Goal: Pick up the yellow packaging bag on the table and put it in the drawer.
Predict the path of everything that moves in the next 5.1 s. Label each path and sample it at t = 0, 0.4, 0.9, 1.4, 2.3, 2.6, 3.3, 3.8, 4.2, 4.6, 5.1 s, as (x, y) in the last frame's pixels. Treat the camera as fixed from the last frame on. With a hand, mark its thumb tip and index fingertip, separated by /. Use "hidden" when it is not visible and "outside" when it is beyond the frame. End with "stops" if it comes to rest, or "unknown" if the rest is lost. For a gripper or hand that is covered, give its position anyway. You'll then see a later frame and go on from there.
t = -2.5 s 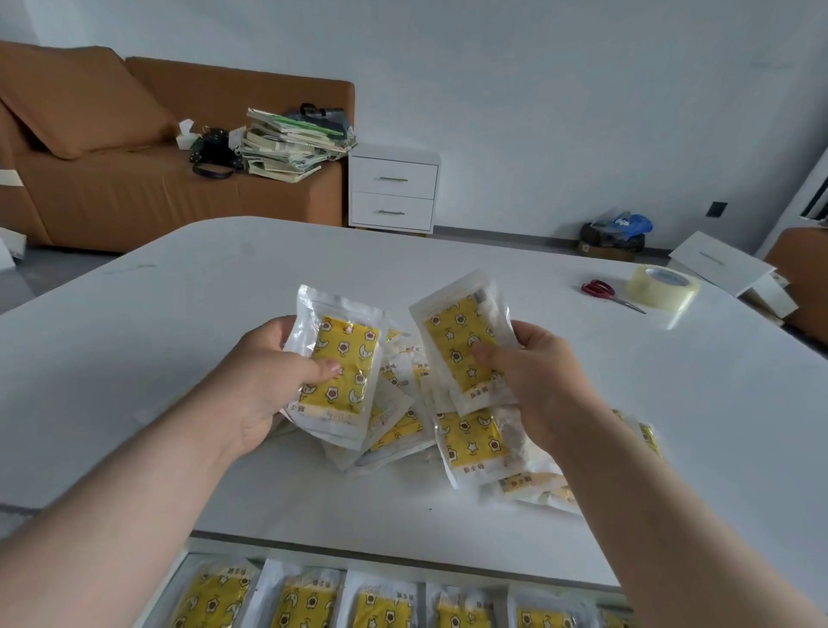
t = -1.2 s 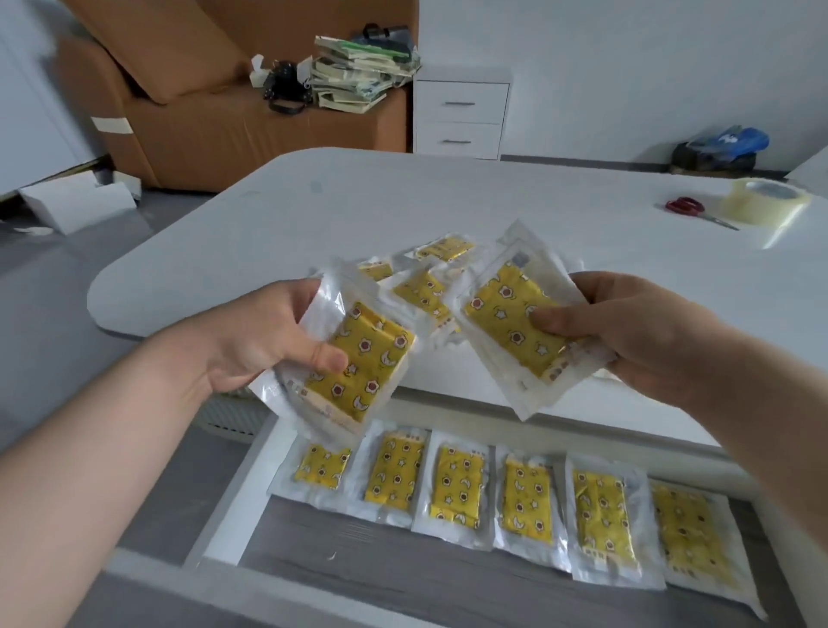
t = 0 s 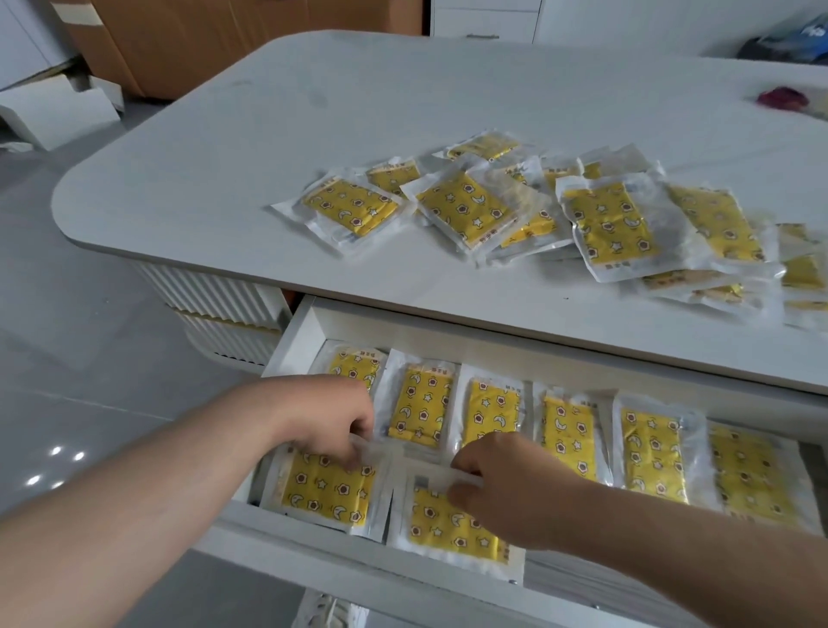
yellow packaging bags: (455, 523) (450, 521) (454, 516) (452, 517) (445, 511) (429, 501) stops
yellow packaging bags: (349, 207) (349, 207) (349, 207) (349, 207) (349, 207) (349, 207) (349, 207) (364, 218) (351, 213) (372, 142) (374, 188)
yellow packaging bags: (464, 207) (464, 207) (464, 207) (464, 207) (464, 207) (464, 207) (464, 207) (463, 215) (473, 225) (494, 223) (690, 159)
left hand: (364, 464)/(359, 460) (358, 459)/(372, 451) (364, 447)/(382, 431) (373, 437)/(387, 435) (373, 453)/(395, 438) unknown
right hand: (449, 478)/(461, 498) (443, 479)/(435, 451) (499, 532)/(422, 465) (492, 564)/(429, 476) (482, 546)/(433, 498) unknown

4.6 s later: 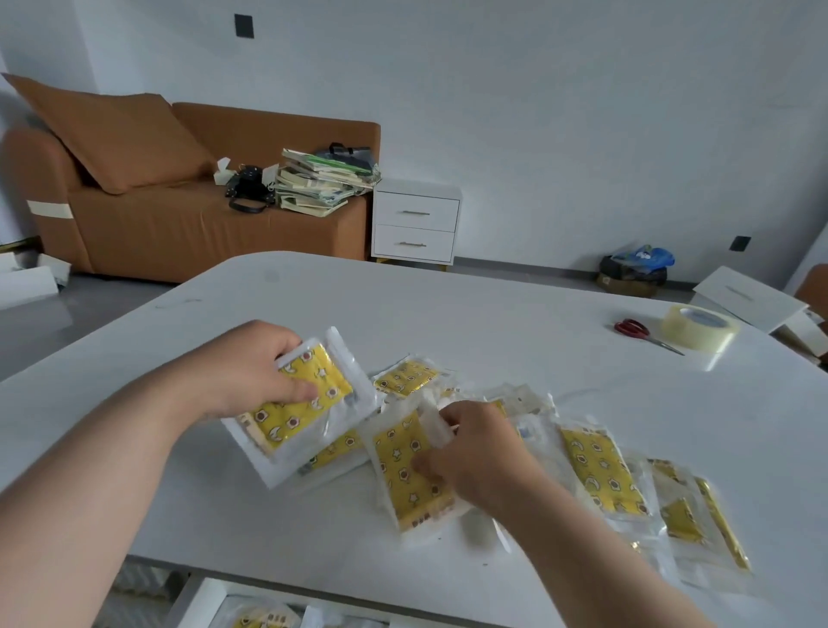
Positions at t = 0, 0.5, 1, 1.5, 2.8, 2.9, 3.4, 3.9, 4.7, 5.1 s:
yellow packaging bags: (298, 399) (300, 421) (334, 420) (336, 421) outside outside outside outside outside outside
yellow packaging bags: (413, 469) (567, 417) (522, 479) (523, 461) outside outside outside outside outside outside
left hand: (317, 394)/(303, 386) (304, 410)/(295, 406) (354, 411)/(313, 413) (360, 415)/(329, 411) outside/(464, 617) outside outside outside outside outside
right hand: (415, 461)/(432, 443) (561, 410)/(569, 391) (508, 460)/(550, 455) (506, 454)/(534, 448) outside outside outside outside outside outside

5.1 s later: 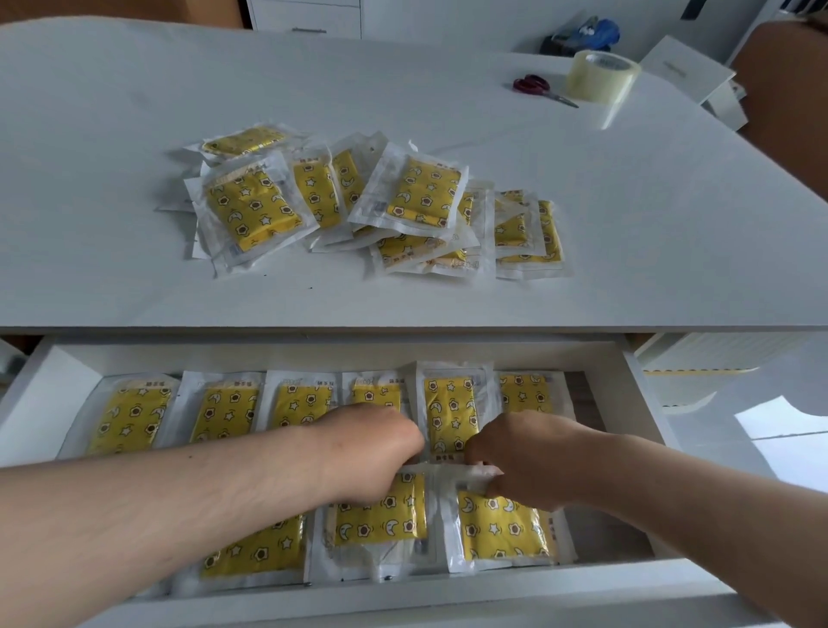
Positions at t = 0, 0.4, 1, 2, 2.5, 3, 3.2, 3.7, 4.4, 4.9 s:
yellow packaging bags: (379, 513) (380, 510) (387, 513) (387, 513) (395, 501) stops
yellow packaging bags: (505, 522) (504, 522) (503, 518) (503, 525) (474, 510) stops
yellow packaging bags: (252, 207) (252, 207) (252, 207) (252, 207) (252, 207) (262, 215) (271, 224) (214, 214) (227, 219) (213, 213)
yellow packaging bags: (422, 192) (422, 192) (422, 192) (422, 192) (422, 192) (422, 192) (418, 192) (456, 179) (408, 143) (372, 149)
left hand: (377, 464)/(389, 472) (310, 525)/(389, 466) (360, 541)/(415, 484) (339, 558)/(392, 518) (423, 464)/(437, 418) (260, 148)/(222, 179) (298, 183)/(228, 179) (245, 206)/(180, 172) (223, 198)/(184, 189) (216, 197)/(175, 187)
right hand: (476, 489)/(455, 460) (558, 530)/(476, 487) (512, 528)/(453, 460) (527, 552)/(471, 505) (479, 461)/(444, 407) (446, 126)/(458, 162) (426, 153)/(464, 185) (445, 181)/(480, 166) (412, 139)/(409, 129) (364, 136)/(372, 130)

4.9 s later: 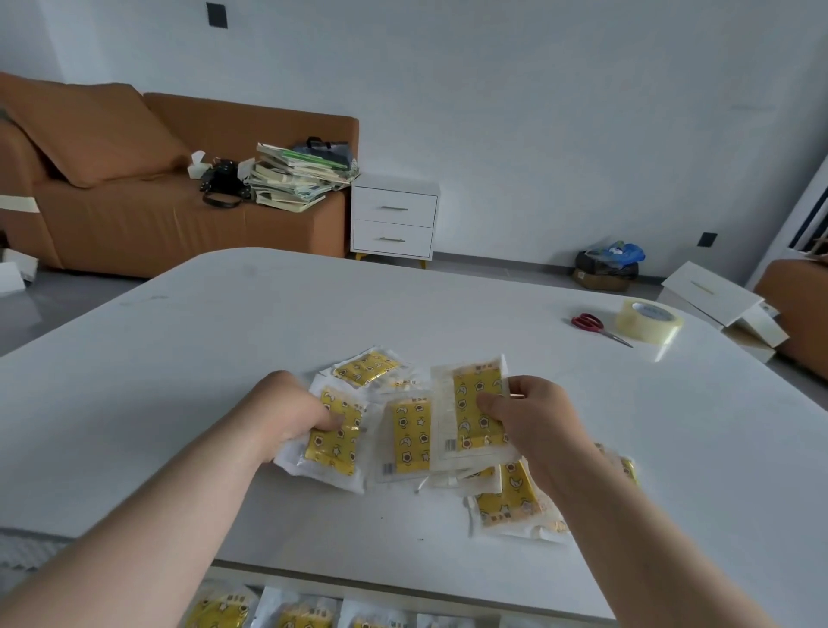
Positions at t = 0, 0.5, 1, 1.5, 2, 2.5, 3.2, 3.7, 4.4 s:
yellow packaging bags: (333, 433) (296, 426) (293, 424) (284, 409) (175, 533) outside outside outside outside
yellow packaging bags: (477, 407) (405, 436) (403, 435) (430, 408) (414, 524) outside outside outside outside
left hand: (345, 429)/(312, 413) (300, 416)/(284, 409) (299, 417)/(286, 409) (286, 417)/(285, 399) (161, 570)/(209, 501) outside outside outside outside
right hand: (474, 398)/(479, 392) (414, 419)/(432, 434) (396, 435)/(431, 413) (418, 398)/(434, 397) (425, 529)/(407, 497) outside outside outside outside

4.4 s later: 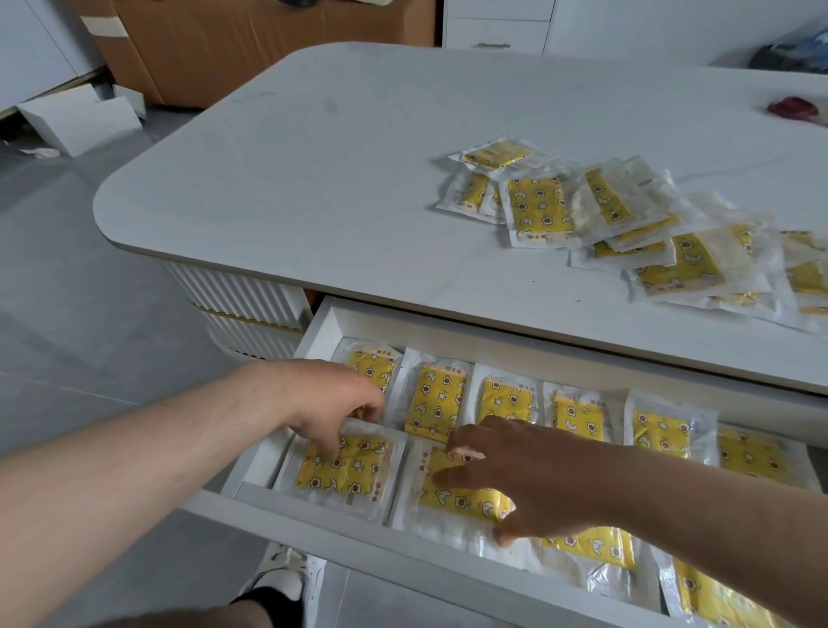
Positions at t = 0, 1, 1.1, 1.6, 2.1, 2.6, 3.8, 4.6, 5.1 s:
yellow packaging bags: (540, 207) (540, 207) (540, 207) (540, 207) (540, 207) (540, 207) (492, 208) (455, 120) (493, 145)
yellow packaging bags: (609, 197) (609, 197) (609, 197) (609, 197) (609, 197) (609, 197) (609, 204) (626, 210) (619, 216)
left hand: (339, 460)/(369, 427) (359, 424)/(392, 425) (357, 425)/(394, 422) (343, 471)/(399, 422) (440, 403)/(444, 371) (520, 181)/(506, 192) (488, 207)/(471, 166) (462, 138)/(450, 125) (496, 149)/(486, 147)
right hand: (484, 530)/(422, 465) (459, 516)/(420, 449) (454, 504)/(423, 439) (465, 515)/(421, 454) (531, 427)/(500, 375) (734, 211)/(717, 200) (683, 182)/(672, 155) (720, 144)/(742, 141) (614, 214)/(629, 195)

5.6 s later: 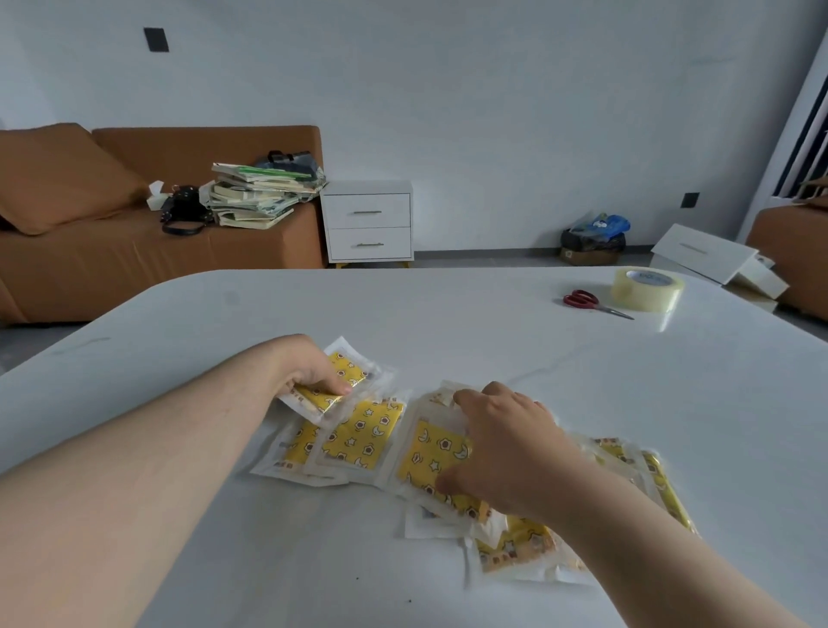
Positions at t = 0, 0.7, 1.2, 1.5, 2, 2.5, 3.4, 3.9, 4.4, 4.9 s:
yellow packaging bags: (330, 382) (324, 365) (297, 422) outside outside outside outside outside outside outside
yellow packaging bags: (440, 466) (442, 458) (534, 474) outside outside outside outside outside outside outside
left hand: (352, 396)/(330, 386) (340, 373)/(331, 361) (325, 424)/(326, 405) outside outside outside outside outside outside outside
right hand: (428, 476)/(455, 421) (438, 430)/(455, 375) (532, 455)/(523, 431) outside/(635, 590) outside outside outside outside outside outside

